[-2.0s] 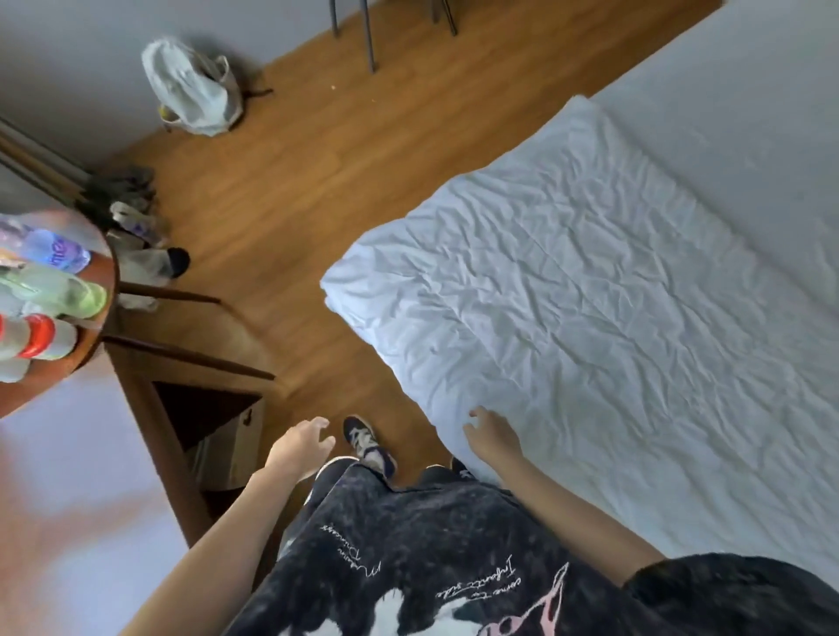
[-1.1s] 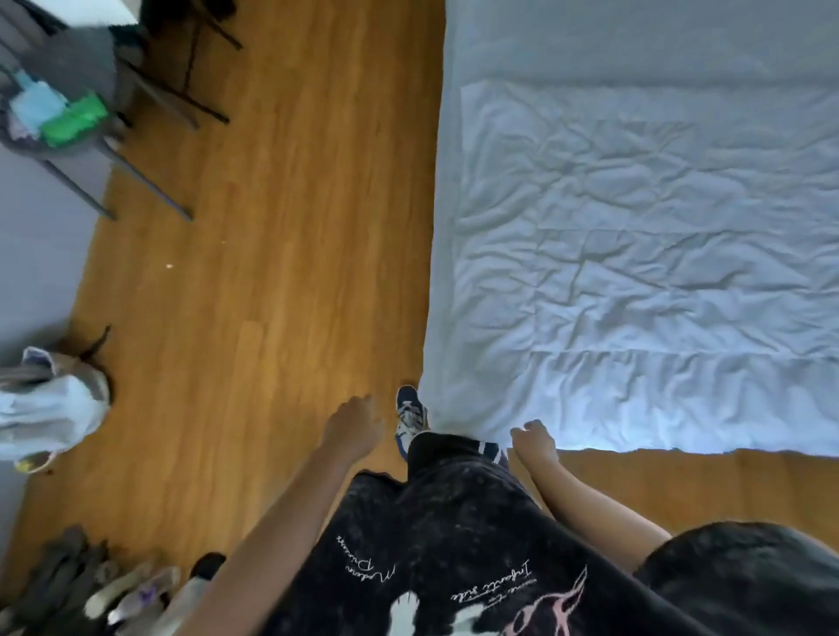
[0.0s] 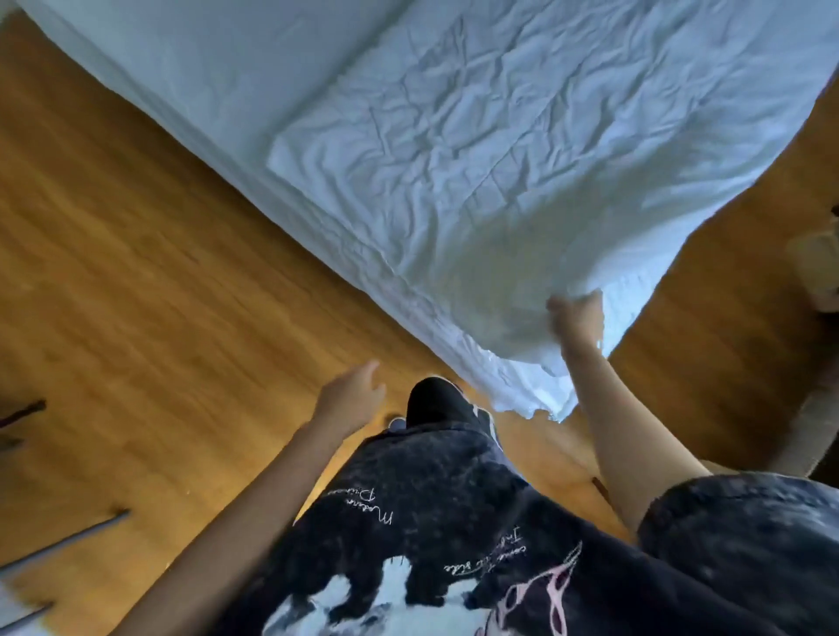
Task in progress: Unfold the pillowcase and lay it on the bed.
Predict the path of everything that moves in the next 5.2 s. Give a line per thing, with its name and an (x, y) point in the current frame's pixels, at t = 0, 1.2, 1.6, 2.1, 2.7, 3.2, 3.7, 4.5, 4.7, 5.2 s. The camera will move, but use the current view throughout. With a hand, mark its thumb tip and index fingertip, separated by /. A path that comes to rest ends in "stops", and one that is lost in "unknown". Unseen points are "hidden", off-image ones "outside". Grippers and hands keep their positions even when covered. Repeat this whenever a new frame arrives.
white quilted comforter: (564, 144) (530, 23) outside outside outside (396, 70) stops
left hand: (385, 380)/(378, 357) outside outside outside outside outside outside outside outside outside
right hand: (551, 302)/(576, 298) outside outside outside outside outside outside outside outside outside

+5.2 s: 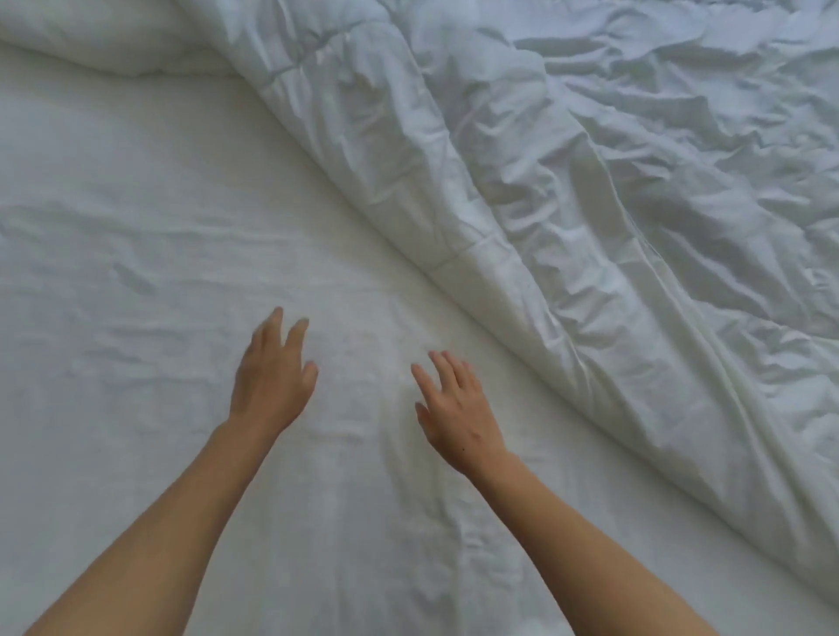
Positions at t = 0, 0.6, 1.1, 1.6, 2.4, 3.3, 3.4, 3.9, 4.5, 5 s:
white quilted comforter: (629, 184) (542, 108) (529, 110) (510, 154) (430, 253) (172, 335) (132, 336) (113, 345) (130, 324) (146, 286)
left hand: (308, 359)/(297, 319) (285, 255)/(258, 225) (284, 253)/(257, 220) (304, 220)/(248, 147) (49, 504)/(13, 484) outside outside outside outside outside
right hand: (425, 409)/(421, 370) (428, 72)/(505, 38) (387, 146)/(413, 150) (248, 432)/(263, 397) (301, 578)/(311, 554) outside outside (185, 554)/(215, 513) (165, 552)/(202, 486) (123, 550)/(179, 559)

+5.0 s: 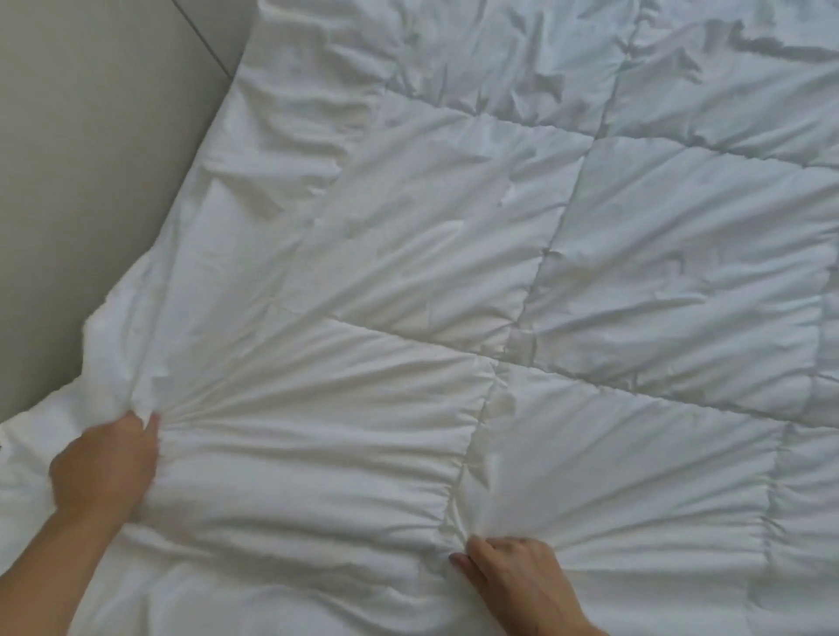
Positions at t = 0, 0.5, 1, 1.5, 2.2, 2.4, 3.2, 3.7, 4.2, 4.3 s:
white quilted comforter: (551, 249) (656, 315) outside outside outside outside outside outside (729, 206) (729, 206)
left hand: (139, 410)/(128, 440) (376, 420)/(338, 397) (653, 609)/(613, 552) outside outside outside outside outside unknown
right hand: (455, 528)/(489, 557) (467, 557)/(485, 546) outside outside outside outside outside outside outside unknown

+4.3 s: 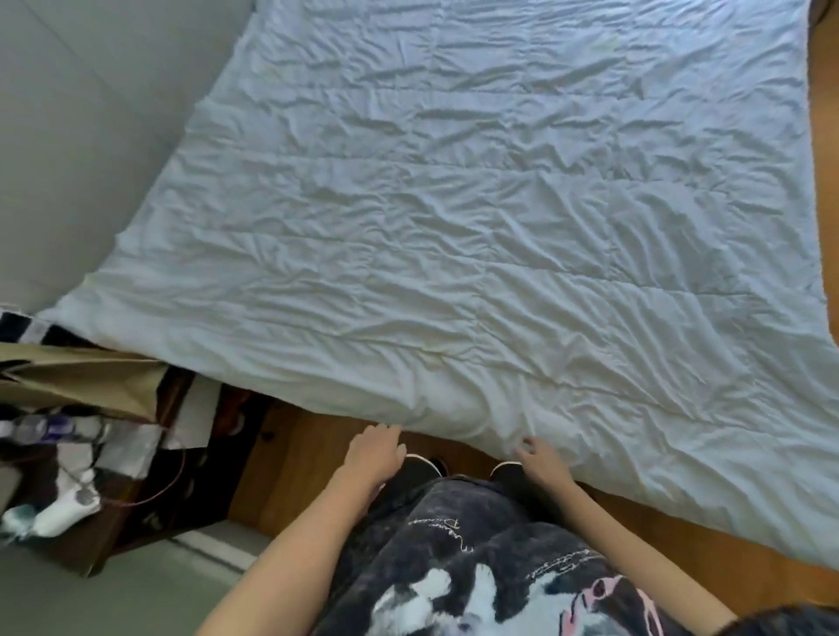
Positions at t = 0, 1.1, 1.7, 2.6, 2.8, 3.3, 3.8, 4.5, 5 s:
white quilted comforter: (498, 197) (498, 197) (498, 197) (498, 197) (498, 197) (498, 197) (498, 197) (498, 197) (697, 50)
left hand: (403, 441)/(399, 426) outside outside outside outside outside outside (836, 70)/(805, 75) (782, 108)/(777, 104)
right hand: (512, 447)/(523, 441) outside outside outside outside outside outside (834, 10)/(800, 10) (783, 34)/(769, 29)

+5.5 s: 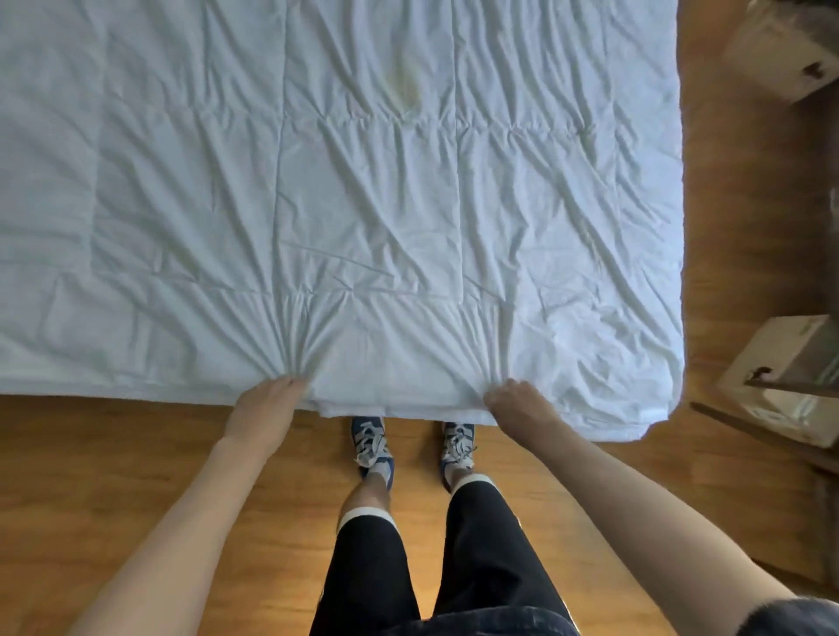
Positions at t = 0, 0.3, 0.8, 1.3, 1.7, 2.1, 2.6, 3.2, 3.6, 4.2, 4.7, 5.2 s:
white quilted comforter: (341, 170) (271, 109) (271, 109) (271, 109) (271, 109) (222, 196) (100, 110) outside stops
left hand: (284, 402)/(303, 392) (289, 459)/(296, 445) (26, 568)/(53, 539) outside outside/(1, 327) (18, 327)/(22, 314) outside outside outside (116, 627)/(103, 635) outside outside
right hand: (508, 405)/(499, 406) (480, 464)/(474, 458) (308, 473)/(319, 455) (73, 427)/(102, 400) (130, 374)/(158, 329) (175, 366)/(161, 344) (89, 376)/(102, 373) outside/(37, 411) outside outside outside outside

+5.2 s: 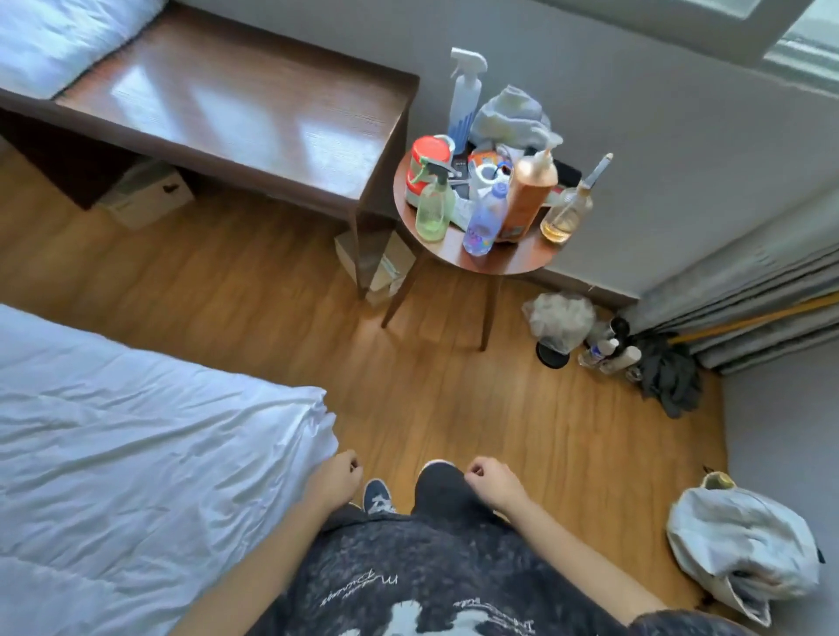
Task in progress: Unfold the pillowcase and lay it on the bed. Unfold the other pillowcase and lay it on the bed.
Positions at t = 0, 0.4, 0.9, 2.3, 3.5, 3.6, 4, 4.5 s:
folded white pillowcase: (59, 33) (59, 33) (59, 33) (121, 79) (144, 187) (139, 208) (53, 305) outside
left hand: (356, 469)/(356, 479) (322, 345)/(325, 349) (256, 248)/(260, 248) (17, 10)/outside (66, 97)/(106, 108) (66, 116)/(98, 124) outside/(25, 248) outside
right hand: (469, 479)/(467, 484) (409, 304)/(410, 310) (292, 223)/(292, 226) (73, 4)/(133, 36) (85, 152)/(102, 174) (72, 182)/(89, 204) outside outside

